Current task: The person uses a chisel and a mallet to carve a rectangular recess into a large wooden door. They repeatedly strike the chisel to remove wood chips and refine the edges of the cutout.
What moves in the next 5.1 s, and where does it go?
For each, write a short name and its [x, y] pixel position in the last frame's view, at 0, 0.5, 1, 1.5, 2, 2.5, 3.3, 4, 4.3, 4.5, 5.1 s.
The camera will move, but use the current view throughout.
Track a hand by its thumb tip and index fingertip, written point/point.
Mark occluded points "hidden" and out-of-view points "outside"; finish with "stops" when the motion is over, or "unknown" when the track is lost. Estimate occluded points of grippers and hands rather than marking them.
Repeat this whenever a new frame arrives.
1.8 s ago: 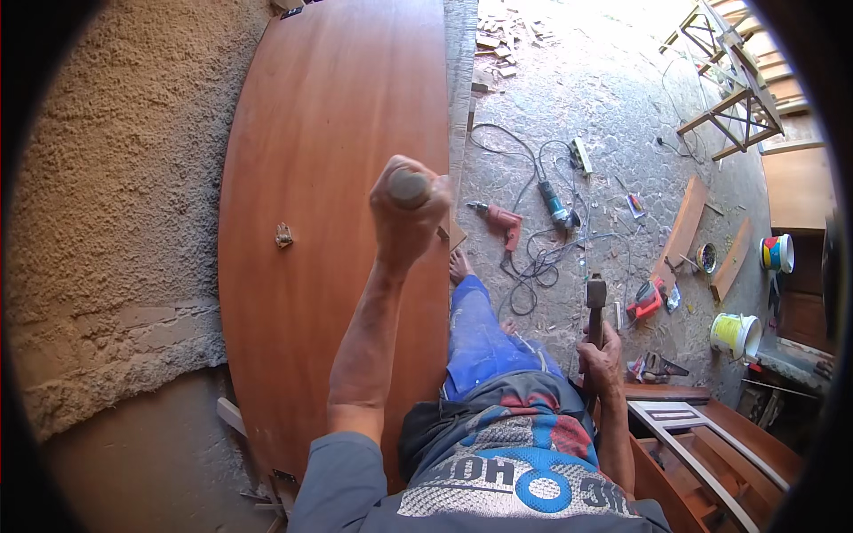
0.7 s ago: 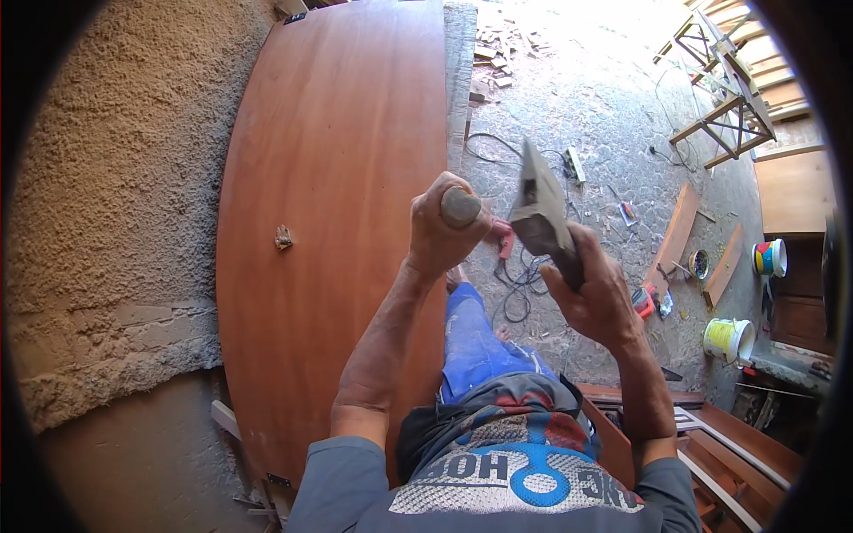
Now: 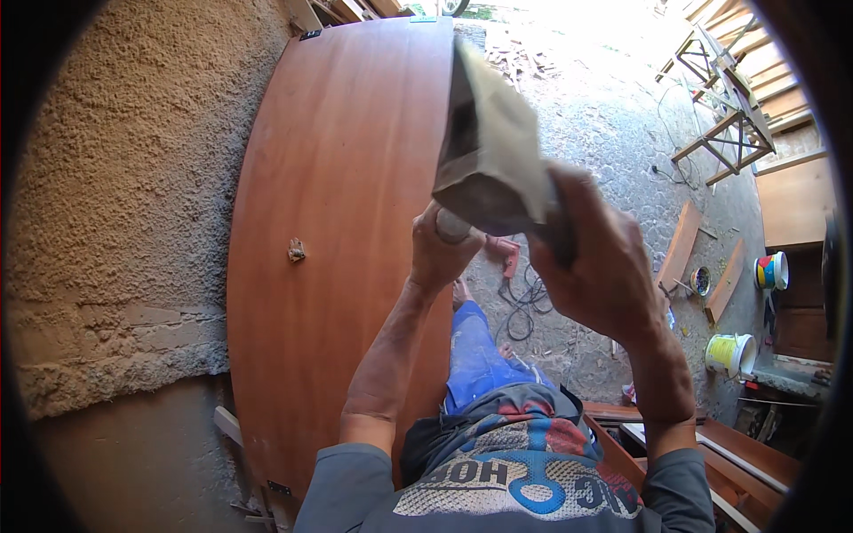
wooden-handled chisel: [450, 227] [416, 219] [435, 213] [447, 206] [440, 221] [394, 232] [428, 214] [423, 211] [432, 218] [417, 230] [421, 181]
hatchet used as mallet: [520, 187] [542, 256] [561, 261] [562, 256] [540, 219] [499, 244] [535, 260] [543, 267] [524, 222] [506, 173] [557, 265]
left hand: [480, 230]/[469, 209] [444, 210]/[431, 211] [463, 208]/[447, 208] [470, 205]/[459, 205] [462, 216]/[449, 214] [423, 213]/[410, 217] [456, 207]/[439, 208] [447, 204]/[435, 206] [458, 214]/[446, 215] [450, 218]/[438, 209] [444, 176]/[423, 161]
right hand: [533, 230]/[537, 172] [538, 289]/[541, 247] [544, 291]/[552, 260] [544, 289]/[551, 254] [538, 255]/[545, 208] [509, 279]/[514, 250] [525, 292]/[531, 250] [532, 294]/[539, 267] [521, 254]/[527, 217] [505, 225]/[510, 184] [540, 294]/[547, 266]

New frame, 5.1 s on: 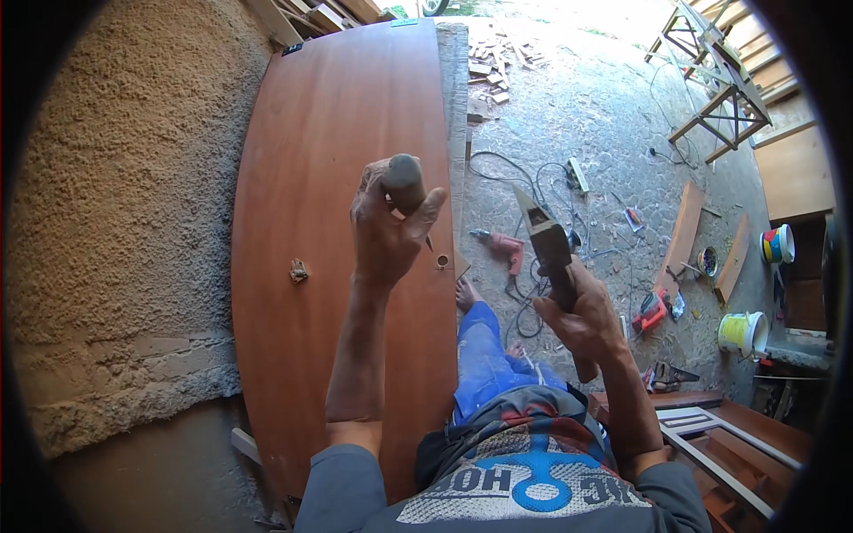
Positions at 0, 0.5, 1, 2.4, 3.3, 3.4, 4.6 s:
wooden-handled chisel: [409, 196] [421, 190] [430, 190] [414, 198] [421, 183] [432, 188] [414, 190]
hatchet used as mallet: [557, 269] [578, 288] [573, 285] [528, 212] [527, 232] [522, 230] [531, 230]
left hand: [432, 188]/[409, 175] [453, 178]/[439, 182] [460, 182]/[447, 185] [447, 187]/[437, 189] [457, 181]/[441, 181] [460, 184]/[444, 183] [438, 183]/[431, 185]
right hand: [541, 301]/[547, 271] [556, 318]/[565, 295] [552, 315]/[559, 293] [542, 240]/[542, 212] [521, 262]/[528, 223] [518, 259]/[525, 222] [526, 264]/[532, 229]

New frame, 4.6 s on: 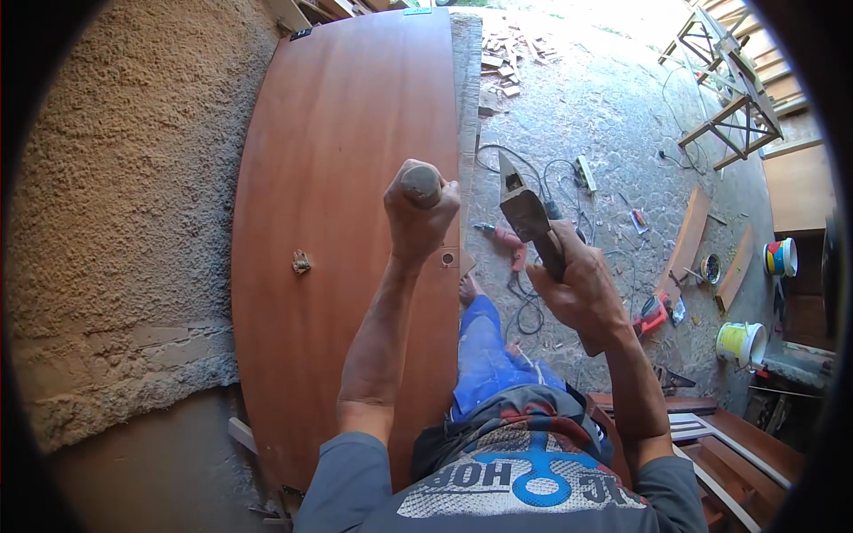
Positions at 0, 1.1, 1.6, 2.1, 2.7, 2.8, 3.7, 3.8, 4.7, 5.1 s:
wooden-handled chisel: [422, 189] [434, 193] [370, 202] [375, 228] [394, 244] [395, 245] [400, 243] [404, 249] hidden hidden
hatchet used as mallet: [541, 237] [536, 156] [542, 249] [548, 294] [562, 298] [562, 300] [564, 297] [562, 296] [489, 237] [442, 208]
left hand: [447, 183]/[440, 185] [464, 192]/[451, 183] [389, 187]/[365, 162] [402, 211]/[368, 192] [410, 223]/[401, 230] [413, 223]/[403, 230] [417, 219]/[406, 229] [422, 227]/[408, 235] [426, 220]/[413, 226] [430, 227]/[417, 232]
right hand: [535, 272]/[542, 236] [529, 209]/[539, 163] [534, 280]/[545, 246] [531, 319]/[544, 294] [542, 327]/[555, 303] [542, 327]/[555, 302] [543, 324]/[552, 298] [542, 324]/[552, 296] [511, 276]/[517, 224] [499, 258]/[497, 158]

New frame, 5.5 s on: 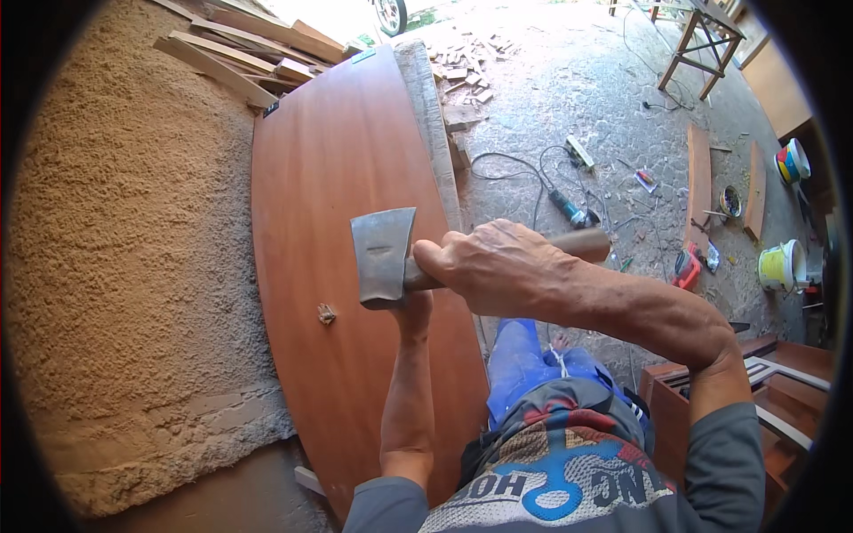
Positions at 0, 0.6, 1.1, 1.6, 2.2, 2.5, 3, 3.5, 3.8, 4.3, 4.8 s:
wooden-handled chisel: hidden hidden hidden [383, 274] [402, 262] [413, 254] [434, 241] [529, 266] [532, 265] [479, 251] [404, 217]
hatchet used as mallet: [426, 266] [447, 261] [413, 273] [465, 257] [391, 292] [441, 290] [499, 250] [572, 277] [574, 278] [526, 261] [534, 264]
left hand: [418, 258]/[407, 265] [418, 257]/[405, 261] [424, 256]/[410, 261] [420, 254]/[408, 258] [422, 274]/[396, 265] [435, 279]/[412, 268] [398, 220]/[427, 227] [458, 279]/[440, 285] [456, 279]/[440, 286] [462, 245]/[462, 233] [427, 192]/[419, 199]
right hand: [460, 271]/[447, 259] [478, 277]/[480, 253] [458, 287]/[450, 258] [497, 278]/[493, 259] [444, 301]/[434, 276] [481, 297]/[473, 281] [499, 268]/[507, 244] [557, 299]/[568, 280] [559, 299]/[571, 280] [516, 285]/[521, 262] [512, 290]/[522, 271]

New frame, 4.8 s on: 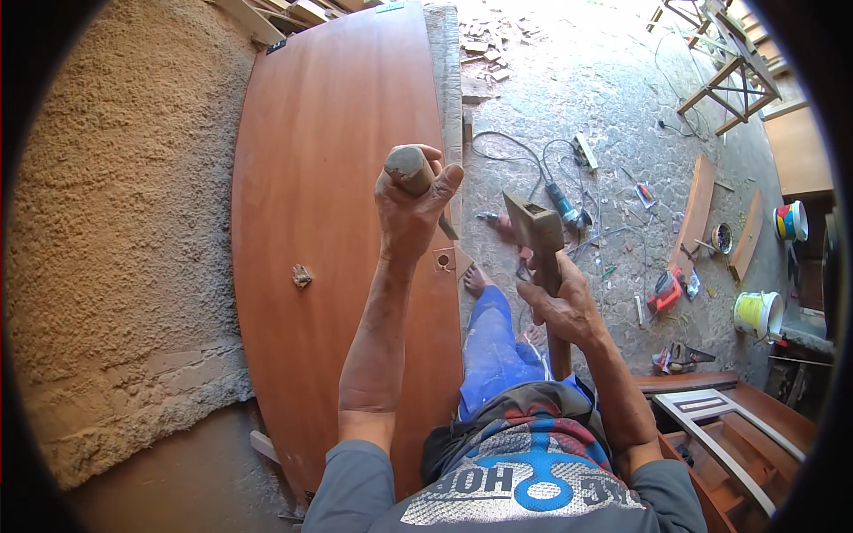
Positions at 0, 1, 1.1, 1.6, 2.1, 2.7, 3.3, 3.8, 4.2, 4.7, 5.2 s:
wooden-handled chisel: [420, 184] [438, 176] [431, 176] [458, 173] [444, 182] [401, 195] [403, 186] [419, 195] [362, 209] [409, 277] [404, 242]
hatchet used as mallet: [546, 264] [556, 273] [555, 272] [544, 266] [670, 109] [529, 219] [526, 221] [532, 95] [487, 229] [556, 272] [569, 274]
left hand: [453, 162]/[441, 168] [466, 166]/[454, 179] [462, 166]/[451, 180] [482, 170]/[465, 170] [474, 178]/[455, 178] [425, 180]/[415, 189] [433, 175]/[422, 183] [443, 188]/[431, 192] [401, 177]/[392, 179] [453, 248]/[435, 244] [438, 231]/[426, 226]
right hand: [519, 287]/[531, 268] [527, 291]/[541, 275] [527, 290]/[541, 274] [515, 285]/[529, 269] [526, 173]/[558, 127] [516, 251]/[527, 216] [512, 253]/[524, 221] [489, 184]/[497, 143] [495, 258]/[501, 229] [538, 294]/[545, 266] [545, 294]/[556, 275]

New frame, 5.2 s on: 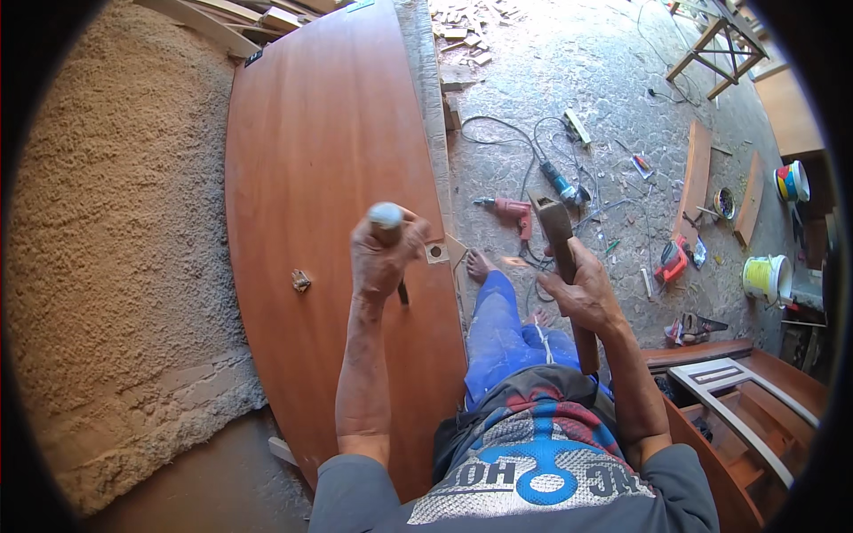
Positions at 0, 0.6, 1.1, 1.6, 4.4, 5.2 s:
wooden-handled chisel: [391, 237] [401, 216] [389, 226] [400, 245] [383, 258] [419, 246]
hatchet used as mallet: [562, 253] [563, 269] [554, 269] [514, 260] [489, 240] [471, 176]
left hand: [423, 223]/[411, 219] [438, 203]/[415, 203] [415, 205]/[405, 215] [424, 225]/[411, 231] [395, 226]/[384, 241] [438, 226]/[432, 222]
right hand: [540, 276]/[550, 255] [541, 296]/[549, 270] [534, 301]/[543, 275] [510, 293]/[511, 243] [514, 269]/[512, 245] [514, 242]/[483, 151]

